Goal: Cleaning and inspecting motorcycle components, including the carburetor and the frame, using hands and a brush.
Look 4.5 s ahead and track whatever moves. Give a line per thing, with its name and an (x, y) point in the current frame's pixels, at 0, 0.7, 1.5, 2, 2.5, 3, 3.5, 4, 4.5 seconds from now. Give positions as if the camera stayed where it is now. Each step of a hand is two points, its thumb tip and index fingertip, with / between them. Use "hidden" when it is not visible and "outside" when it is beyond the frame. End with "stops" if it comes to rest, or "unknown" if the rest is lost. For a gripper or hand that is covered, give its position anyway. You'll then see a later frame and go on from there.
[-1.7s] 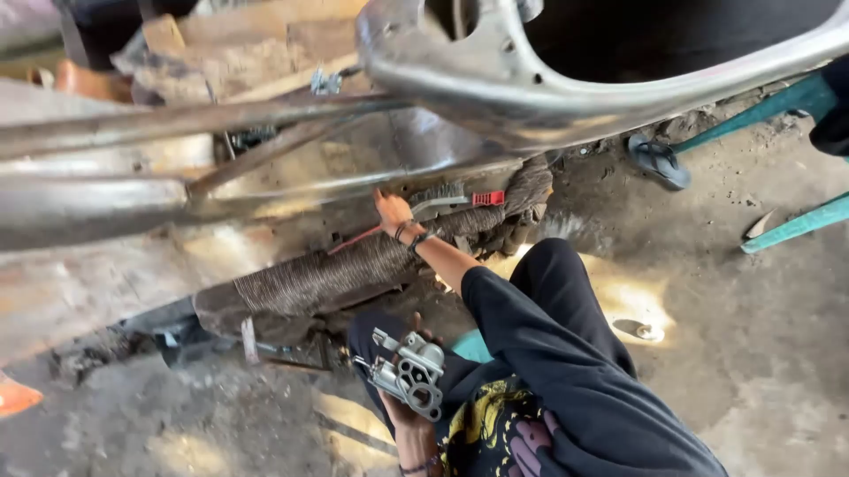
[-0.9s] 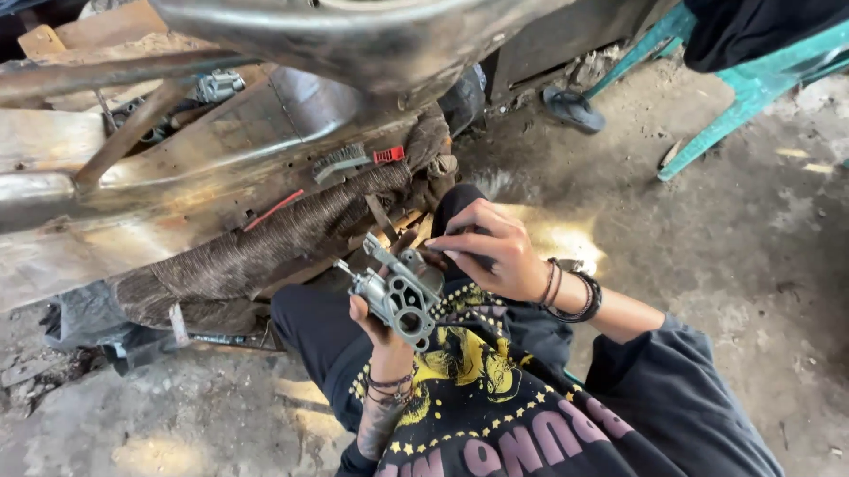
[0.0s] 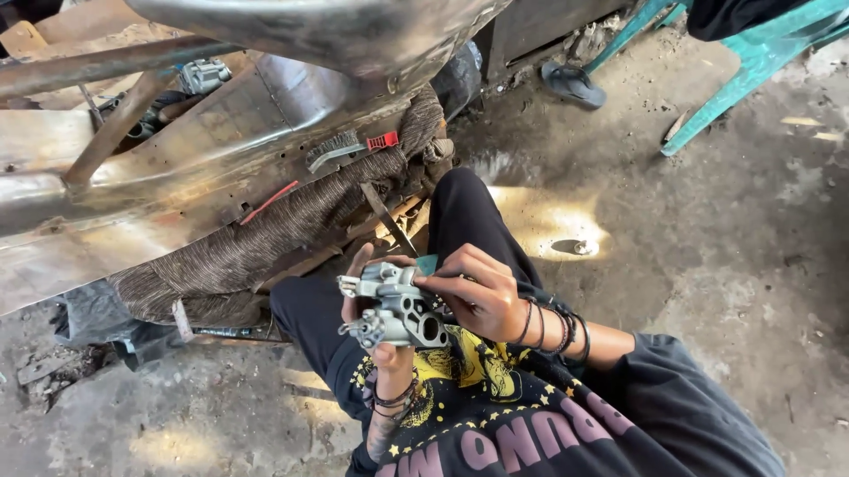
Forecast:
silver metal carburetor: (399, 310) (391, 310) (372, 328) (363, 331) (360, 339) (372, 346) (373, 344) (395, 323) (417, 310)
small piece of sandpaper: hidden hidden hidden (390, 301) (397, 313) (404, 308) (415, 311) hidden hidden
left hand: (387, 356)/(359, 249) (375, 358)/(348, 284) (372, 380)/(329, 295) (316, 395)/(339, 289) (292, 348)/(355, 275) (311, 383)/(366, 299) (300, 351)/(374, 297) (340, 313)/(387, 267) (365, 284)/(418, 261)
right hand: (429, 277)/(422, 284) (426, 278)/(417, 288) (401, 297)/(388, 306) (408, 292)/(385, 304) (409, 314)/(402, 315) (412, 287)/(403, 306) (422, 311)/(426, 310) (428, 326)/(422, 331) (441, 320)/(438, 325)

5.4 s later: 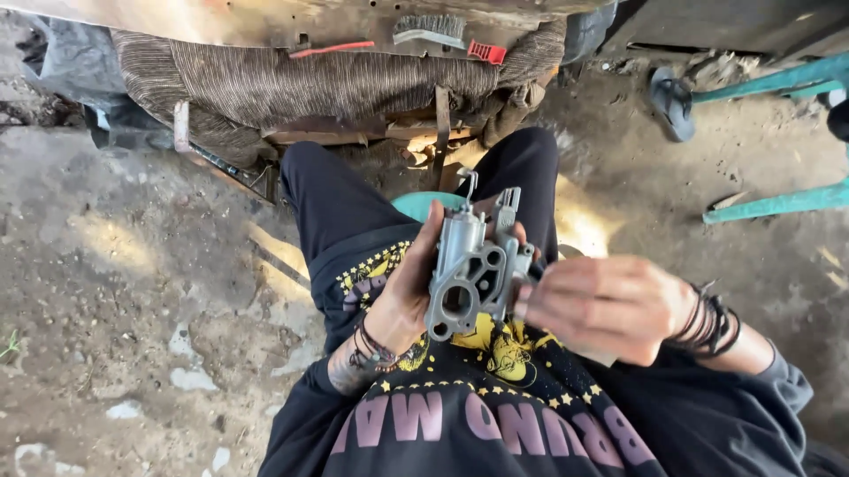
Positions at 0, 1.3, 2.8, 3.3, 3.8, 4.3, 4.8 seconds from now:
silver metal carburetor: (478, 268) (446, 298) (463, 289) (428, 270) (410, 272) (429, 267) (431, 264)
left hand: (441, 209)/(512, 223) (357, 334)/(428, 231) (390, 353)/(446, 242) (343, 302)/(414, 190) (331, 247)/(395, 206) (355, 241)/(421, 203) (363, 235)/(427, 198)
right hand: (526, 312)/(529, 318) (517, 279)/(516, 285) (520, 282)/(499, 299) (518, 269)/(496, 276) (515, 298)/(499, 292) (534, 296)/(509, 289) (542, 279)/(510, 273)

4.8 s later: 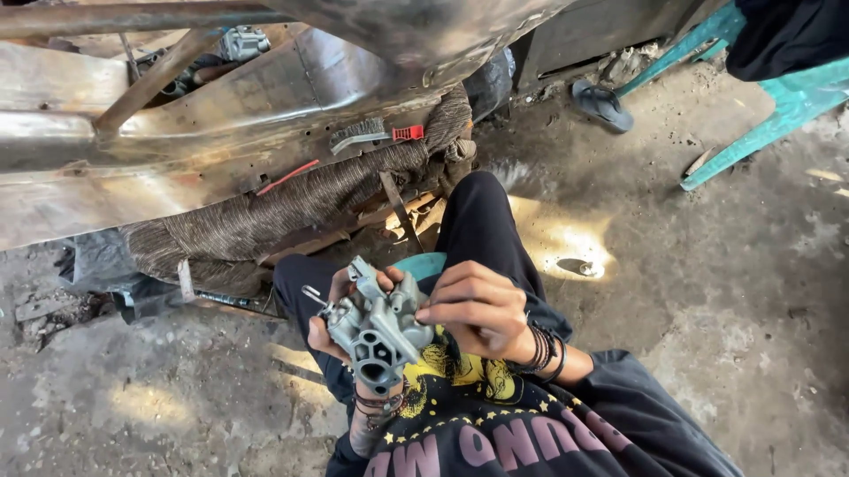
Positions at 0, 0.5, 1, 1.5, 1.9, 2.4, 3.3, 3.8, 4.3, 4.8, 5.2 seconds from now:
silver metal carburetor: (375, 329) (367, 315) (358, 324) (367, 327) (378, 315) (371, 311) (375, 309) (382, 334) (387, 341) (392, 346) (391, 348)
left hand: (313, 324)/(354, 278) (300, 317)/(336, 263) (291, 340)/(334, 275) (306, 357)/(300, 289) (315, 327)/(328, 270) (299, 319)/(324, 269) (317, 302)/(347, 255) (316, 324)/(348, 274) (326, 332)/(354, 274) (328, 343)/(362, 282) (327, 339)/(369, 282)
right hand: (443, 308)/(420, 312) (428, 306)/(417, 315) (423, 309)/(416, 313) (424, 306)/(420, 301) (432, 298)/(425, 296) (413, 309)/(409, 319) (429, 296)/(413, 304) (438, 322)/(427, 333) (434, 318)/(429, 325) (437, 321)/(435, 331) (435, 301)/(435, 311)

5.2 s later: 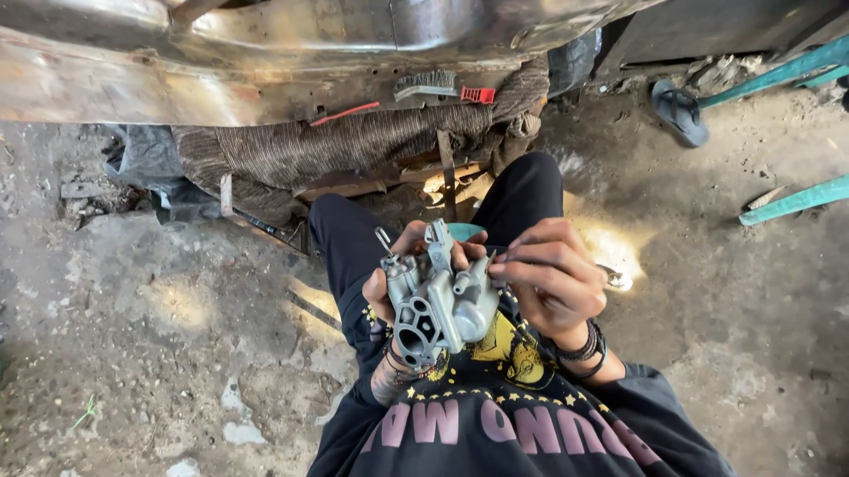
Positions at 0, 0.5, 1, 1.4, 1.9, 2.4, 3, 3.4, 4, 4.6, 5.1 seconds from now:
silver metal carburetor: (438, 298) (435, 299) (437, 302) (436, 299) (429, 305) (432, 285) (420, 298) (431, 301) (423, 302) (432, 299) (431, 301)
small piece of sandpaper: hidden (482, 251) hidden hidden hidden (501, 272) hidden hidden hidden hidden hidden
left hand: (376, 275)/(429, 227) (366, 278)/(431, 237) (374, 275)/(440, 236) (374, 269)/(435, 232) (367, 276)/(414, 234) (376, 242)/(436, 208) (353, 272)/(403, 227) (370, 272)/(419, 234) (363, 285)/(420, 240) (370, 278)/(428, 238) (370, 274)/(424, 235)
right hand: (496, 261)/(493, 272) (493, 242)/(485, 253) (490, 276)/(482, 286) (496, 288)/(482, 306) (499, 283)/(484, 303) (511, 276)/(527, 253) (492, 278)/(467, 299) (501, 268)/(479, 288) (496, 284)/(476, 302) (499, 273)/(476, 291) (508, 270)/(480, 291)

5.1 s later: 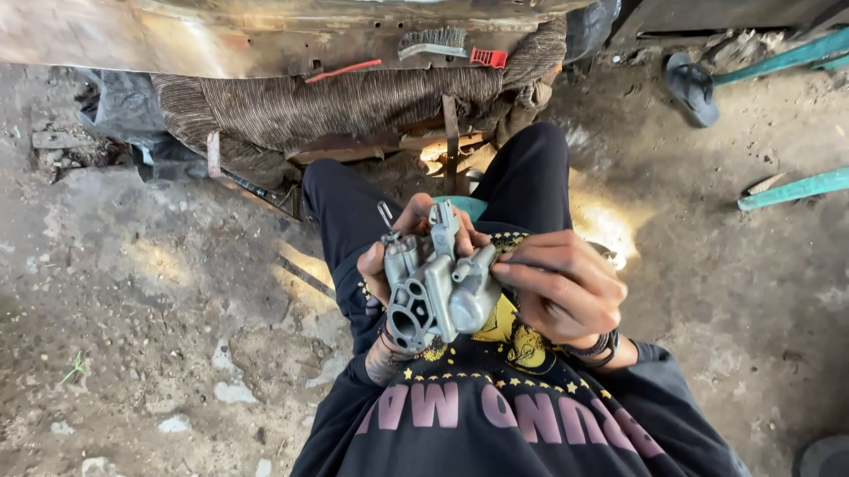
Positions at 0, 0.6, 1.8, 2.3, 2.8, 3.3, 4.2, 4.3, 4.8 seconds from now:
silver metal carburetor: (439, 282) (436, 288) (429, 242) (430, 252) (440, 252) (437, 289) (434, 305) (445, 305) (452, 307)
left hand: (374, 251)/(435, 212) (367, 263)/(438, 229) (370, 205)/(425, 174) (360, 235)/(418, 174) (373, 230)/(431, 173) (358, 265)/(441, 219) (360, 310)/(435, 257) (378, 331)/(440, 259) (395, 336)/(451, 272)
right hand: (524, 255)/(494, 276) (519, 269)/(491, 289) (464, 279)/(467, 278) (480, 271)/(480, 235) (475, 287)/(481, 278) (492, 319)/(493, 309) (496, 318)/(487, 321) (496, 275)/(482, 301) (504, 281)/(497, 300)

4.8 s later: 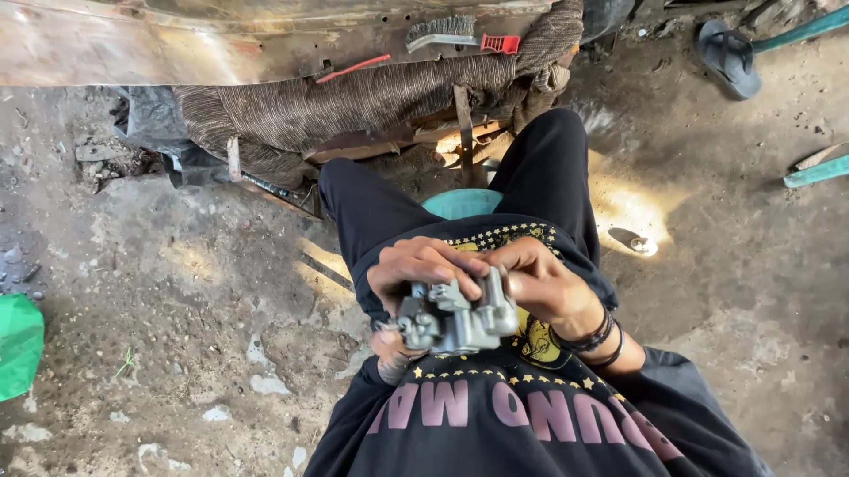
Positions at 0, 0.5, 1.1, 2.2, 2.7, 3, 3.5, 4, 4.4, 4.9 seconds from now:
silver metal carburetor: (455, 315) (452, 323) (435, 296) (454, 296) (454, 283) (440, 273) (429, 254) (432, 260) (428, 297) (437, 304)
small piece of sandpaper: hidden hidden hidden hidden hidden (493, 243) (483, 255) (471, 268) (461, 280) (482, 296)
left hand: (397, 348)/(453, 281) (370, 334)/(445, 294) (372, 261)/(456, 247) (410, 275)/(478, 239) (415, 260)/(469, 226) (380, 232)/(435, 205) (378, 215)/(428, 177) (386, 236)/(431, 189) (390, 292)/(455, 234) (407, 290)/(469, 240)
right hand: (509, 288)/(504, 306) (494, 306)/(498, 329) (476, 320)/(467, 321) (479, 304)/(486, 273) (481, 278)/(477, 255) (495, 240)/(509, 237) (456, 285)/(467, 230) (486, 298)/(462, 237) (489, 304)/(464, 292) (491, 306)/(494, 296)

